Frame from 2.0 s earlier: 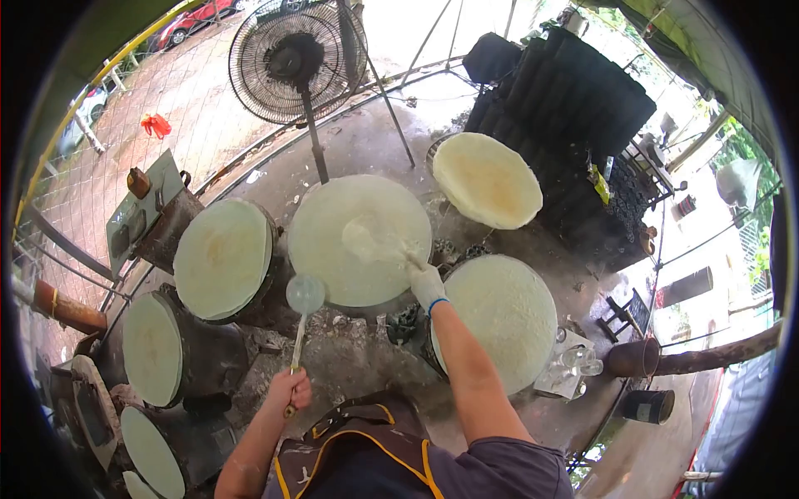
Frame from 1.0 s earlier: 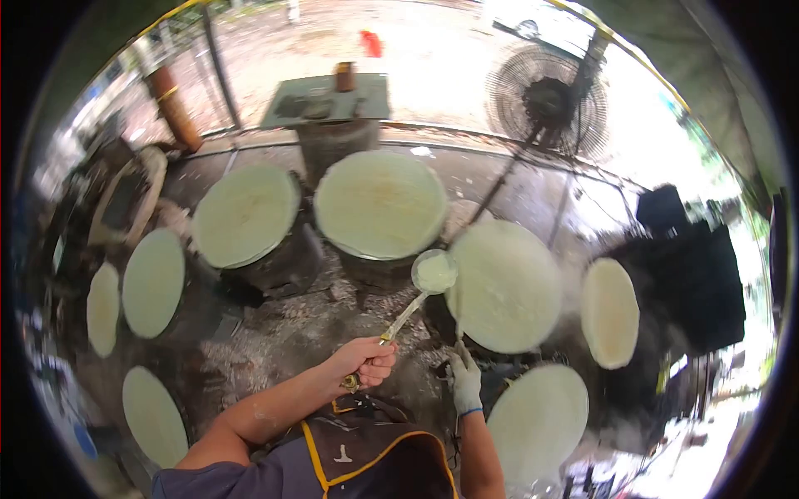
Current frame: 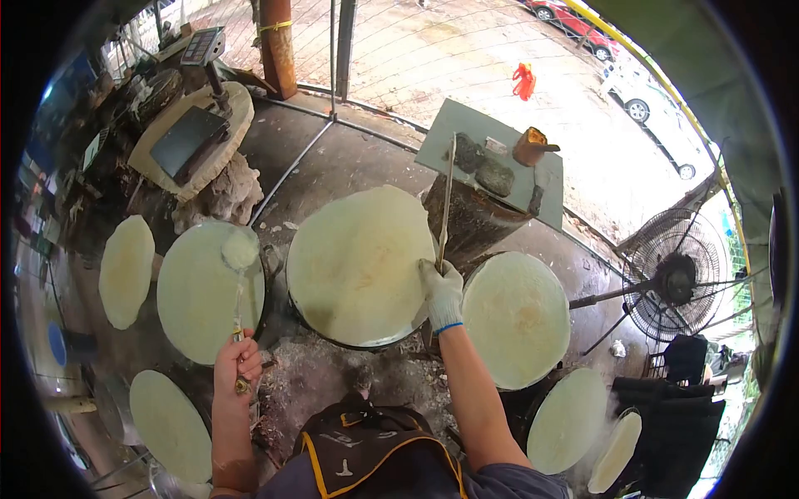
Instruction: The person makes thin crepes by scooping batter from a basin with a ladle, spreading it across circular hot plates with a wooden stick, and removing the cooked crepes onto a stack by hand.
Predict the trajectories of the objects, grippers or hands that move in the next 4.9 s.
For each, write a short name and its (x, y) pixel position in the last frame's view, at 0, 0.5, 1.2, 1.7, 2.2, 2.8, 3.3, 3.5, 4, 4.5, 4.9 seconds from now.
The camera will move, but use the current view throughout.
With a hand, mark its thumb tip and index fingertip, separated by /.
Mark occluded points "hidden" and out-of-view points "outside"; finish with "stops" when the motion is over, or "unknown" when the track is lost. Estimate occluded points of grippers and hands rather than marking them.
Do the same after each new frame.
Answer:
long-handled metal ladle: (238, 299) (329, 278) (399, 307) (461, 376) (549, 420) (505, 457) outside outside outside outside hidden
flat wooden spreading stick: (443, 231) (570, 353) (592, 350) (661, 435) (655, 454) (612, 458) (443, 437) outside outside outside outside
thin round crepe: (362, 266) (506, 322) (525, 318) (595, 413) (657, 455) (615, 454) stops
left hand: (245, 339)/(249, 331) (313, 313)/(321, 309) (378, 344)/(384, 339) (441, 402)/(447, 398) (530, 442)/(533, 439) (487, 485)/(494, 479) outside outside outside outside unknown
right hand: (425, 263)/(427, 265) (554, 354)/(552, 355) (571, 353)/(570, 352) (647, 439)/(643, 435) (651, 468)/(653, 465) (611, 465)/(611, 465) (462, 465)/(459, 446) outside outside outside/(199, 498) outside

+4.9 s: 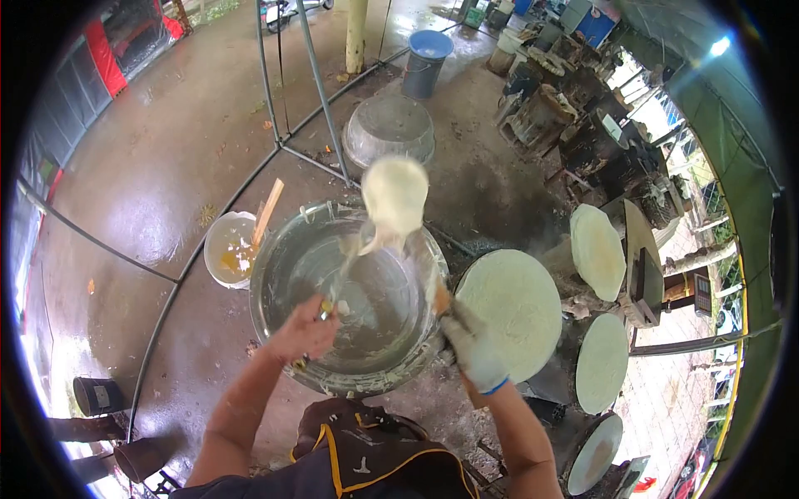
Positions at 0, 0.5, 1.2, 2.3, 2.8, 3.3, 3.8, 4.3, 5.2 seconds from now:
long-handled metal ladle: (343, 274) (314, 315) (269, 358) outside outside outside outside outside outside
flat wooden spreading stick: (437, 293) (399, 341) (419, 341) outside outside outside outside outside outside
left hand: (338, 324)/(334, 316) (312, 349)/(307, 349) (275, 407)/(269, 409) outside outside outside outside outside outside
right hand: (446, 325)/(446, 303) (412, 359)/(404, 342) (436, 380)/(427, 348) outside outside outside outside outside outside

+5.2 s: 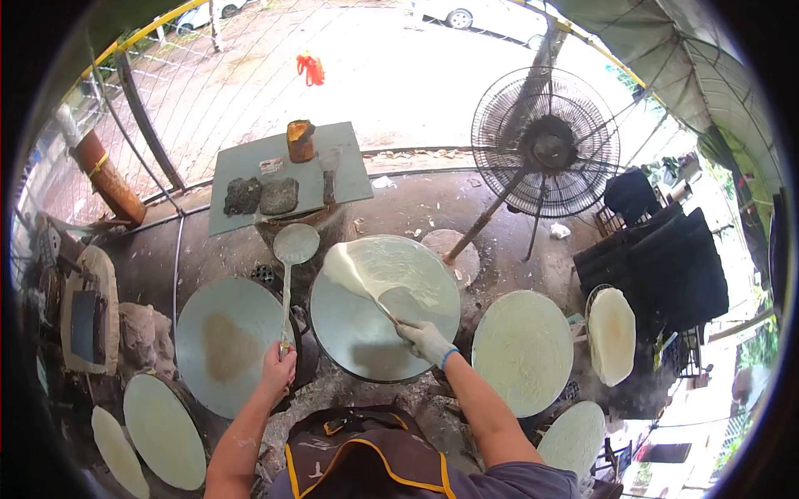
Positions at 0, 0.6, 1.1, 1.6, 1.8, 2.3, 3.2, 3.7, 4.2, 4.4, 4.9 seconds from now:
long-handled metal ladle: (287, 289) (286, 331) (329, 363) (343, 389) (341, 391) (264, 380) (224, 442) (317, 474) (340, 455) (340, 446) (347, 459)
flat wooden spreading stick: (387, 312) (422, 276) (405, 288) (406, 336) (436, 319) (334, 391) (378, 398) (416, 402) (444, 399) (453, 335) (439, 372)
left hand: (292, 357)/(290, 354) (310, 378)/(304, 375) (337, 424)/(325, 412) (352, 450)/(342, 440) (344, 450)/(332, 436) (276, 440)/(270, 429) (248, 489)/(246, 479) outside/(334, 498) (363, 498)/(357, 489) (358, 492)/(352, 481) (373, 487)/(365, 478)
right hand: (406, 327)/(402, 323) (422, 290)/(416, 288) (417, 296)/(409, 296) (430, 335)/(421, 335) (446, 341)/(439, 336) (347, 407)/(347, 394) (369, 412)/(370, 406) (429, 421)/(428, 410) (454, 412)/(453, 400) (458, 360)/(461, 345) (436, 366)/(431, 369)

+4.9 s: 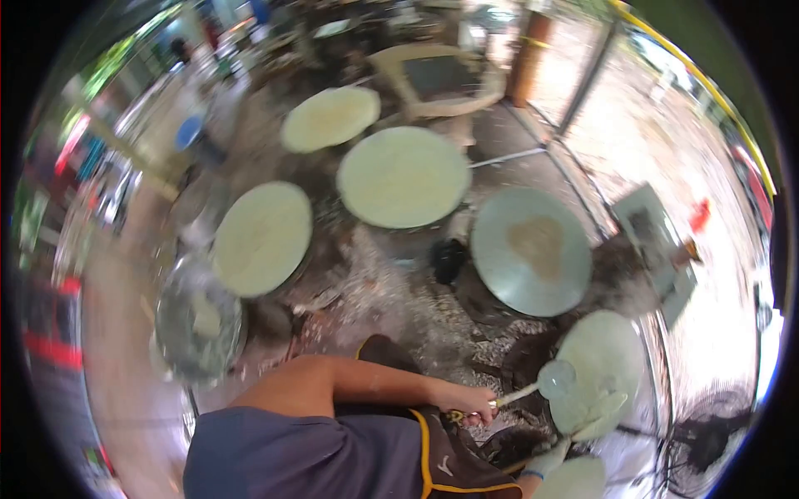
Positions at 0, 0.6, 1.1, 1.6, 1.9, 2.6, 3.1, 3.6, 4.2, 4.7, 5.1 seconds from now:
long-handled metal ladle: (519, 394) (489, 398) (534, 401) (568, 395) (598, 396) (619, 355) (561, 260) (552, 213) (531, 190) (506, 187) (488, 184)
flat wooden spreading stick: (562, 443) (566, 451) (587, 431) (548, 430) (573, 450) (554, 423) (566, 312) (557, 291) (565, 269) (548, 231) (540, 237)
left hand: (488, 425)/(493, 415) (481, 426)/(473, 428) (503, 423)/(501, 420) (540, 419)/(539, 413) (569, 410)/(568, 410) (587, 375)/(588, 374) (529, 274)/(533, 266) (516, 218)/(524, 211) (488, 187)/(506, 182) (458, 181)/(476, 179) (442, 199)/(455, 186)
right hand: (569, 438)/(562, 435) (568, 429)/(567, 424) (582, 446)/(582, 439) (534, 441)/(530, 437) (557, 461)/(559, 454) (546, 442)/(551, 433) (545, 334)/(556, 334) (540, 296)/(548, 300) (548, 270)/(552, 278) (547, 248)/(550, 248) (549, 255)/(545, 255)

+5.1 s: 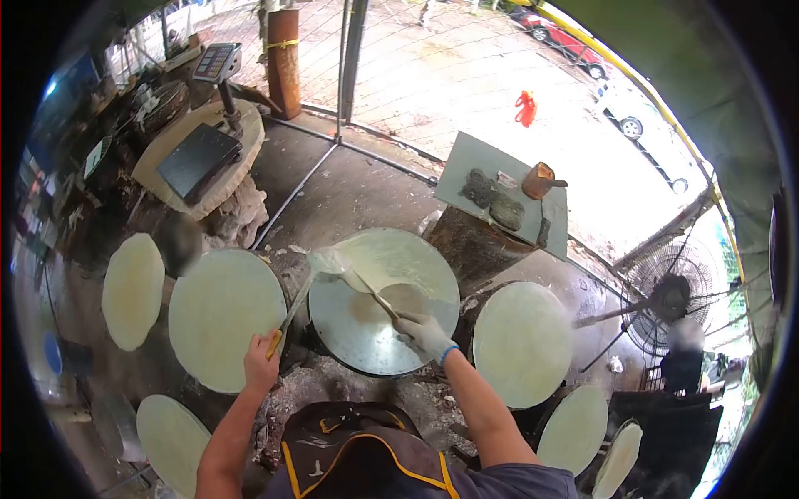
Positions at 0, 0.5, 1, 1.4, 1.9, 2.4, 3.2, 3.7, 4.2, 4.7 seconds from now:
long-handled metal ladle: (300, 299) (276, 310) (334, 370) (352, 382) (328, 392) (188, 405) (253, 451) (348, 461) (345, 432) (350, 428)
flat wooden spreading stick: (385, 306) (413, 282) (416, 288) (409, 315) (417, 366) (345, 387) (366, 399) (448, 368) (458, 329) (441, 351)
left hand: (274, 352)/(273, 331) (301, 373)/(296, 362) (339, 425)/(328, 411) (350, 444)/(340, 428) (314, 446)/(306, 429) (208, 461)/(217, 450) (274, 497)/(274, 484) outside/(365, 492) (350, 478)/(347, 465) (346, 466)/(348, 459)
right hand: (405, 319)/(401, 315) (416, 297)/(409, 294) (426, 297)/(422, 300) (429, 321)/(421, 321) (434, 382)/(427, 373) (331, 405)/(335, 398) (385, 419)/(386, 412) (455, 394)/(453, 387) (458, 354)/(456, 342) (443, 370)/(444, 358)

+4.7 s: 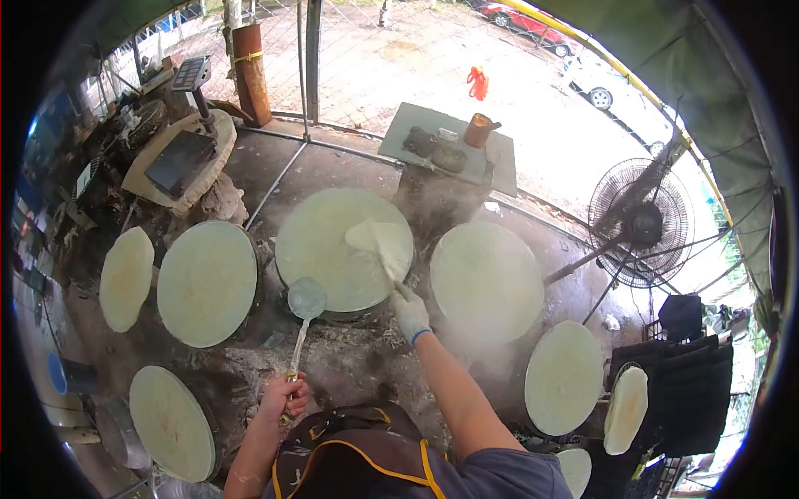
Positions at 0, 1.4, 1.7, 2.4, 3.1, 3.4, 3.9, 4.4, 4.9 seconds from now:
long-handled metal ladle: (300, 339) (309, 304) (271, 352) outside (145, 484) (133, 438) (129, 417) (137, 453) (144, 475)
flat wooden spreading stick: (392, 277) (406, 277) (342, 304) (140, 370) (178, 254) (228, 223) (241, 276) (211, 298) (154, 341)
thin round crepe: (171, 422) (171, 422) (171, 422) (169, 426) (155, 323) (200, 285) (193, 286) (178, 295) (169, 301)
left hand: (298, 381)/(301, 375) (320, 347)/(322, 345) (286, 389)/(290, 383) outside (159, 497)/(158, 491) (145, 458)/(146, 451) (142, 442)/(143, 434) (150, 471)/(151, 465) (160, 494)/(159, 487)
right hand: (396, 295)/(398, 285) (402, 307)/(401, 298) (356, 327)/(352, 320) (152, 382)/(157, 372) (175, 284)/(183, 284) (229, 237)/(237, 235) (231, 285)/(240, 274) (204, 308)/(208, 299) (163, 348)/(161, 327)

